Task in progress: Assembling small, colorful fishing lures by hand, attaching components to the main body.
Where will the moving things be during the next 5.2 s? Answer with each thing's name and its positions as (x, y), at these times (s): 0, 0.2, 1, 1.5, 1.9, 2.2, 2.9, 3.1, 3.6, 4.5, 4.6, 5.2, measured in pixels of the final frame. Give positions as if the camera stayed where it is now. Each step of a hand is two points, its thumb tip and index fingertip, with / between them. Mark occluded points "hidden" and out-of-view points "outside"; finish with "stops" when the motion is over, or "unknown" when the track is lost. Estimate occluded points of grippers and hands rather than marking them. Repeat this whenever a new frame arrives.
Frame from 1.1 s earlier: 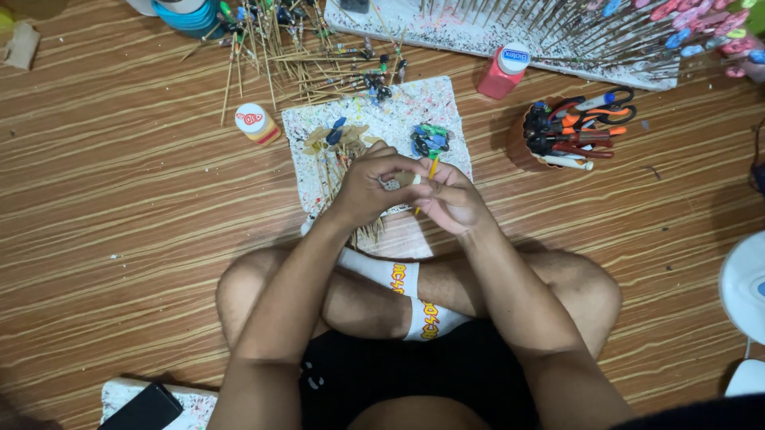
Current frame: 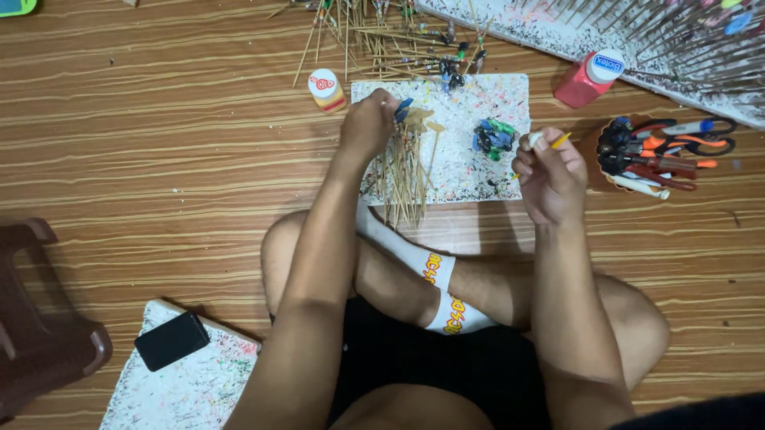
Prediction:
small white and dark lure body: (535, 141) (531, 142) (493, 148) (486, 154) (480, 164) (491, 155) (496, 147) (495, 149) stops
thin yellow stick tool: (557, 142) (555, 144) (519, 154) (509, 156) (496, 159) (509, 156) (524, 166) (529, 163) (524, 166) stops
left hand: (392, 110)/(392, 110) (382, 116)/(381, 114) (493, 156)/(487, 143) (487, 165)/(482, 152) (481, 172)/(479, 149) (482, 150)/(482, 139) (485, 156)/(486, 146) (487, 156)/(487, 148) (482, 160)/(485, 152) (480, 158)/(480, 142) (482, 158)/(480, 142) (487, 162)/(489, 145)
right hand: (540, 139)/(541, 135) (536, 141)/(538, 138) (495, 151)/(496, 146) (489, 155)/(488, 150) (489, 160)/(480, 160) (501, 154)/(488, 154) (490, 161)/(493, 152) (491, 160)/(502, 151) (488, 161)/(491, 146) (484, 159)/(490, 148) (486, 158)/(493, 149) (492, 154)/(492, 138)

